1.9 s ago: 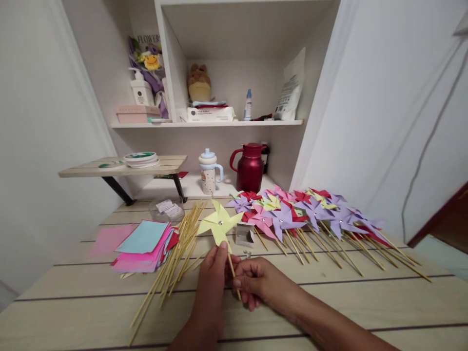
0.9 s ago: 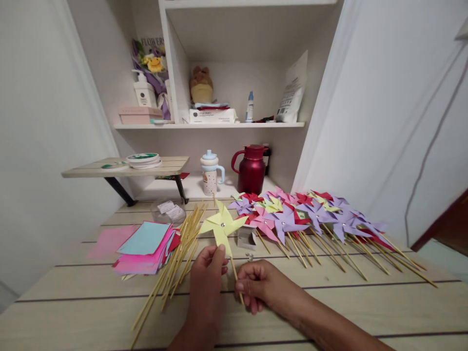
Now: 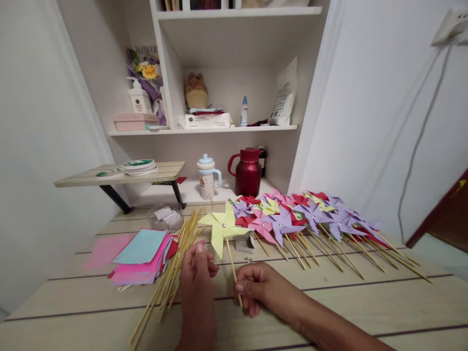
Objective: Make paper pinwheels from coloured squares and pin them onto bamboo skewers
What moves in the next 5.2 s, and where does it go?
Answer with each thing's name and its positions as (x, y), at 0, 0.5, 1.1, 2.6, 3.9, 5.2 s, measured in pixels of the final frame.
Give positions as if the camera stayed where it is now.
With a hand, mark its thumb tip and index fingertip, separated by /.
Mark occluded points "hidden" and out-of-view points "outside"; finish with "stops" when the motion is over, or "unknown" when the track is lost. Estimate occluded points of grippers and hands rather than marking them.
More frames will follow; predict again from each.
yellow paper pinwheel on a skewer: (224, 226) (231, 219) (217, 219) (338, 207) (334, 213) (305, 222)
left hand: (203, 245)/(209, 249) (247, 259)/(248, 269) (243, 258)/(240, 276) (237, 254)/(233, 257) (247, 257)/(242, 265) (245, 257)/(244, 269)
right hand: (231, 287)/(239, 295) (236, 277)/(242, 287) (236, 280)/(238, 275) (370, 262)/(371, 267) (376, 263)/(378, 270) (339, 246)/(338, 246)

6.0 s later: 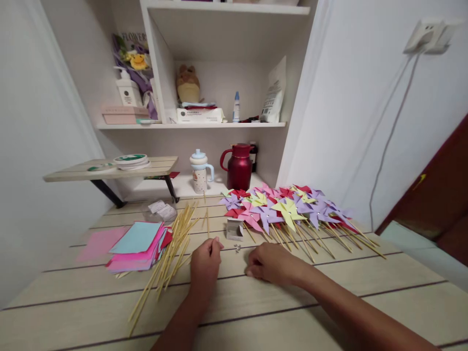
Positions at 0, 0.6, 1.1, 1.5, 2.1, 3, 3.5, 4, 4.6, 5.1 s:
light blue paper square: (137, 238) (137, 238) (137, 238) (137, 238) (142, 237) (140, 241) (140, 241) (139, 243) (140, 243) (204, 245)
left hand: (217, 239)/(222, 247) (223, 249)/(228, 245) (162, 227)/(171, 217) (141, 241)/(146, 236) (145, 247)/(146, 239) (135, 263)/(148, 246) (136, 254)/(144, 245) (137, 253)/(143, 253) (138, 255)/(143, 257) (229, 247)/(234, 240)
right hand: (250, 273)/(259, 277) (251, 267)/(262, 273) (254, 272)/(263, 278) (256, 273)/(262, 278) (256, 273)/(262, 278) (256, 273)/(262, 278) (256, 273)/(261, 278) (256, 273)/(261, 278) (256, 272)/(261, 279) (264, 230)/(244, 236)

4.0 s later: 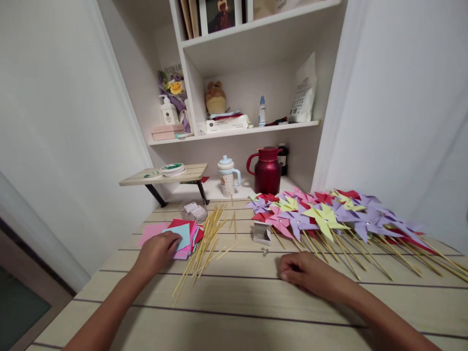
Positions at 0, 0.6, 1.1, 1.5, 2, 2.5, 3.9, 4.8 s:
light blue paper square: (179, 235) (180, 235) (234, 241) (293, 249) (287, 256) (271, 244) (272, 242) (268, 250)
left hand: (178, 243)/(182, 244) (179, 244)/(182, 247) (254, 245)/(260, 239) (293, 291)/(303, 279) (270, 249)/(267, 242) (261, 241)/(253, 254) (262, 242)/(268, 246) (268, 247)/(271, 249)
right hand: (285, 277)/(291, 283) (284, 276)/(290, 283) (290, 233)/(270, 237) (292, 240)/(286, 225) (284, 246)/(278, 235) (283, 245)/(280, 225) (287, 238)/(284, 230) (283, 243)/(279, 231)

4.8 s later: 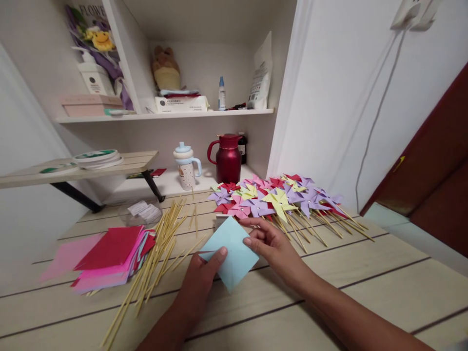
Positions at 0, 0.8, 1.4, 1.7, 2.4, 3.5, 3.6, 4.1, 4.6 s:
light blue paper square: (230, 253) (211, 239) (222, 244) (223, 242) (225, 244) (231, 250) (232, 252) (247, 282) (231, 259)
left hand: (230, 247)/(233, 246) (207, 234)/(213, 234) (220, 243)/(227, 251) (220, 243)/(228, 244) (223, 246)/(236, 268) (236, 261)/(235, 271) (237, 267)/(237, 266) (241, 262)/(234, 279) (228, 245)/(232, 250)
right hand: (245, 239)/(241, 224) (245, 247)/(237, 222) (241, 251)/(234, 252) (237, 255)/(236, 258) (239, 251)/(238, 254) (267, 213)/(253, 213) (269, 210)/(251, 214) (262, 219)/(247, 229) (241, 245)/(250, 250)

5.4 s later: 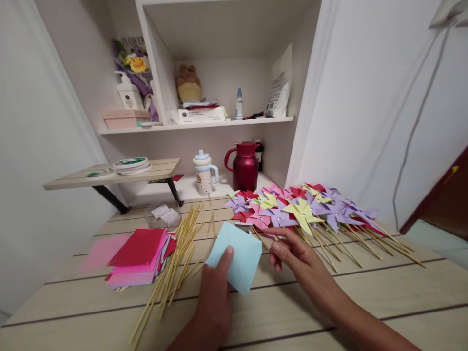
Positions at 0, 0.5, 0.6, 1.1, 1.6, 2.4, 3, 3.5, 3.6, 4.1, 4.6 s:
light blue paper square: (235, 256) (232, 256) (232, 256) (231, 256) (237, 260) (237, 250) (235, 249) (228, 244) (231, 245) (228, 244) (188, 233)
left hand: (234, 248)/(234, 249) (224, 242)/(225, 243) (225, 242)/(227, 244) (222, 241)/(226, 245) (212, 234)/(236, 232) (210, 234)/(234, 228) (209, 232)/(231, 228) (201, 229)/(226, 220) (203, 229)/(225, 222) (197, 225)/(224, 218) (169, 226)/(180, 220)
right hand: (271, 242)/(263, 233) (265, 259)/(255, 237) (266, 257)/(255, 236) (266, 253)/(256, 241) (228, 197)/(216, 191) (207, 209)/(206, 204) (198, 219)/(196, 221) (187, 207)/(186, 202) unknown

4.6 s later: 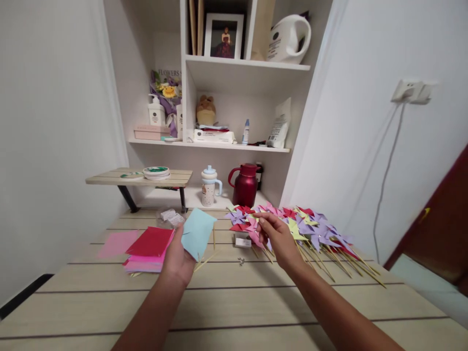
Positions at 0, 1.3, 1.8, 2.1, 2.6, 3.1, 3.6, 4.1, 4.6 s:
light blue paper square: (197, 233) (232, 236) (234, 241) (236, 238) (239, 235) (242, 238) stops
left hand: (183, 225)/(191, 221) (210, 228)/(227, 224) (229, 231)/(234, 224) (233, 234)/(234, 224) (241, 238)/(236, 228) (247, 242)/(243, 233) (246, 241)/(244, 234) (249, 242)/(244, 232) (248, 246)/(246, 249)
right hand: (259, 220)/(252, 218) (247, 253)/(240, 251) (251, 250)/(246, 252) (255, 249)/(250, 249) (251, 250)/(248, 254) (255, 242)/(256, 248) (253, 247)/(255, 253) (253, 247)/(256, 256) (266, 238)/(269, 222)

